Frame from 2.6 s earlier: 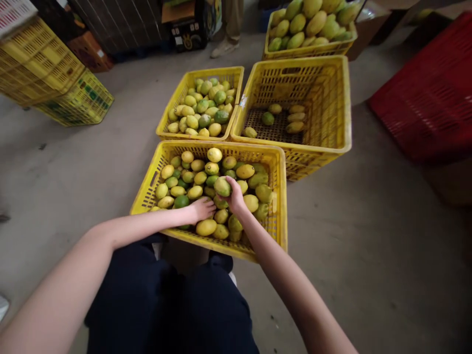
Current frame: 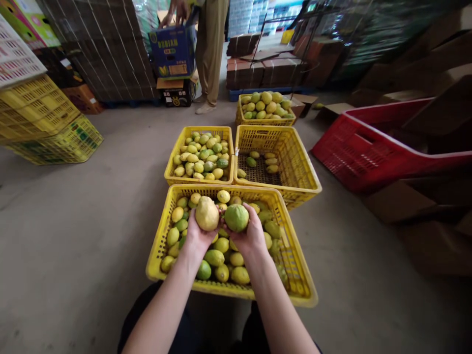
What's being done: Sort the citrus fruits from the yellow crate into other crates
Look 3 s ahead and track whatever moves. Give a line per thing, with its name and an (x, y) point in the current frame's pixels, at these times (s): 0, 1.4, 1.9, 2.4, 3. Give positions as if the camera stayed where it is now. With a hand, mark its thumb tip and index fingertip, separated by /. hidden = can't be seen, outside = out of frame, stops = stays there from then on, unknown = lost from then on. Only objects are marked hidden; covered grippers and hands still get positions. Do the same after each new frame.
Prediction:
green-yellow lemon: (236, 217) hidden (226, 194) (219, 197) (198, 203)
large plump yellow lemon: (206, 213) (217, 206) (224, 211) (230, 211) (236, 210)
left hand: (198, 205)/(211, 201) (202, 200)/(210, 193) (205, 199)/(216, 189) (211, 200)/(214, 193) (191, 197)/(197, 192)

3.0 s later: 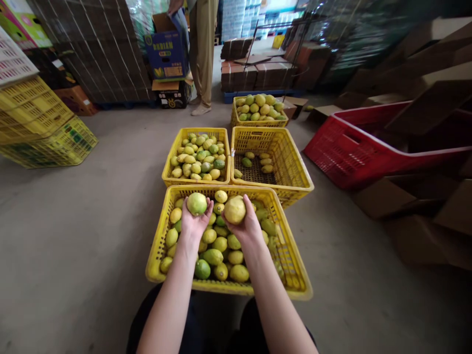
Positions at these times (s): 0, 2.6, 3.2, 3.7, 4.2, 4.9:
green-yellow lemon: (197, 204) hidden (210, 194) (213, 199) hidden hidden
large plump yellow lemon: (235, 209) (220, 207) (232, 196) (241, 203) (257, 203) (240, 213)
right hand: (242, 195)/(240, 199) (202, 209)/(206, 201) (234, 185)/(234, 187) (246, 187)/(242, 191) (264, 187)/(260, 191) (244, 194)/(245, 202)

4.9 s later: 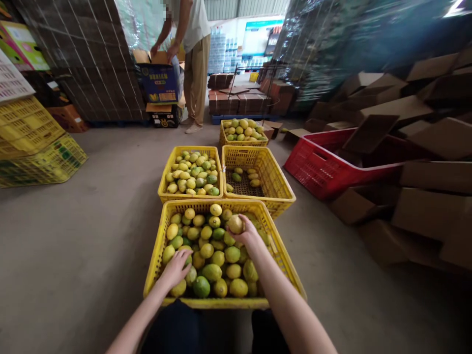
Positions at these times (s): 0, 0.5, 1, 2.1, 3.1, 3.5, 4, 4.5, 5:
large plump yellow lemon: (235, 224) (242, 184) hidden hidden hidden hidden hidden hidden hidden
long yellow-green lemon: hidden hidden hidden (246, 224) (227, 204) (224, 209) (225, 209) (225, 209) (223, 213)
small yellow-green lemon: hidden hidden hidden hidden (209, 198) (210, 208) stops
left hand: (188, 263)/(193, 253) (186, 259)/(188, 251) (185, 254)/(188, 252) (199, 234)/(198, 235) (206, 198)/(206, 198) (208, 208)/(209, 207) (215, 217)/(210, 202) (215, 218)/(212, 204) (206, 205)/(209, 210)
right hand: (237, 205)/(239, 213) (239, 201)/(235, 200) (240, 232)/(237, 232) (240, 226)/(247, 218) (228, 203)/(227, 202) (223, 211)/(223, 206) (220, 215)/(227, 203) (223, 214)/(226, 203) (226, 207)/(222, 210)

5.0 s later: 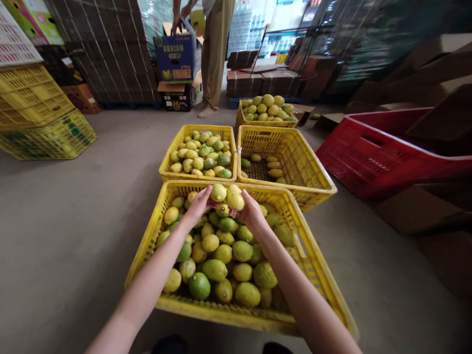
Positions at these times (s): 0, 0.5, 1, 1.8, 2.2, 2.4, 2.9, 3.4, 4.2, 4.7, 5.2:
long yellow-green lemon: (235, 198) (237, 193) (239, 193) (235, 195) (237, 194) (237, 195) (245, 205) (250, 204) (224, 197) (223, 195) (206, 201)
small yellow-green lemon: (218, 193) (216, 190) (220, 192) (218, 192) (219, 192) (219, 192) (216, 200) (205, 199) (215, 209) (217, 208) (246, 199)
left hand: (212, 185)/(217, 194) (215, 192)/(211, 183) (221, 202)/(215, 186) (224, 195)/(220, 189) (222, 193)/(221, 190) (220, 192)/(220, 186) (213, 188)/(223, 194) (203, 193)/(211, 187) (212, 197)/(219, 195) (216, 200)/(221, 196) (199, 188)/(210, 188)
right hand: (240, 189)/(233, 195) (238, 193)/(243, 193) (232, 200)/(248, 191) (229, 197)/(229, 192) (229, 200)/(237, 190) (229, 199)/(237, 189) (250, 189)/(239, 197) (254, 192)/(246, 189) (210, 215)/(213, 201) (208, 220)/(214, 198) (243, 193)/(247, 190)

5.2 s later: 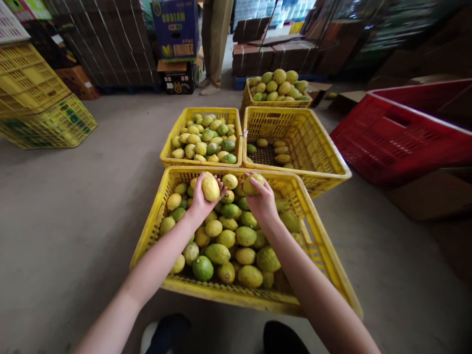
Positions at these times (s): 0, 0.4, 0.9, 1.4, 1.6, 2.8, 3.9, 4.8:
long yellow-green lemon: (210, 187) (213, 188) (213, 184) (212, 183) (214, 186) (208, 186) (208, 193) (280, 134)
small yellow-green lemon: (253, 184) (251, 187) (247, 188) (246, 187) (243, 187) (243, 192) hidden hidden
left hand: (203, 174)/(214, 174) (207, 178)/(218, 172) (206, 180)/(215, 175) (205, 177)/(214, 173) (207, 174)/(217, 171) (203, 177)/(211, 172) (202, 184)/(205, 184) (257, 118)/(259, 120)
right hand: (249, 178)/(254, 175) (255, 175)/(250, 179) (253, 179)/(243, 179) (248, 180)/(243, 179) (246, 179)/(242, 178) (246, 179)/(241, 181) (244, 186)/(246, 181) (246, 214)/(244, 212)

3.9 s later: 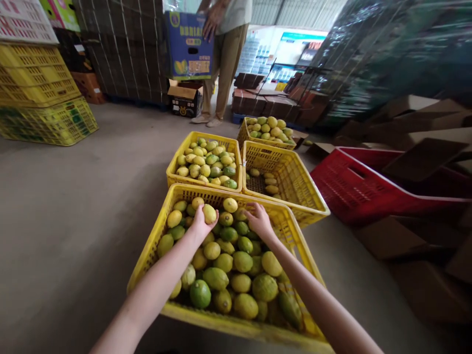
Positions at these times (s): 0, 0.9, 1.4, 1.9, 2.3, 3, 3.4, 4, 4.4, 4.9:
long yellow-green lemon: (209, 213) (279, 171) hidden hidden hidden hidden hidden hidden hidden hidden
pale yellow oval lemon: (230, 205) (230, 205) (230, 205) (230, 204) (242, 203) (263, 231) (258, 234) stops
left hand: (204, 204)/(207, 204) (262, 155)/(263, 157) (203, 236)/(201, 237) (197, 254)/(195, 247) (198, 252)/(196, 245) (193, 223)/(193, 223) (198, 241)/(194, 240) (217, 244)/(219, 233) (205, 263)/(217, 248) (198, 243)/(204, 230)
right hand: (244, 211)/(245, 207) (242, 239)/(240, 237) (238, 240)/(241, 243) (226, 210)/(231, 197) (243, 198)/(246, 198) (269, 223)/(267, 222) (263, 224)/(260, 225) stops

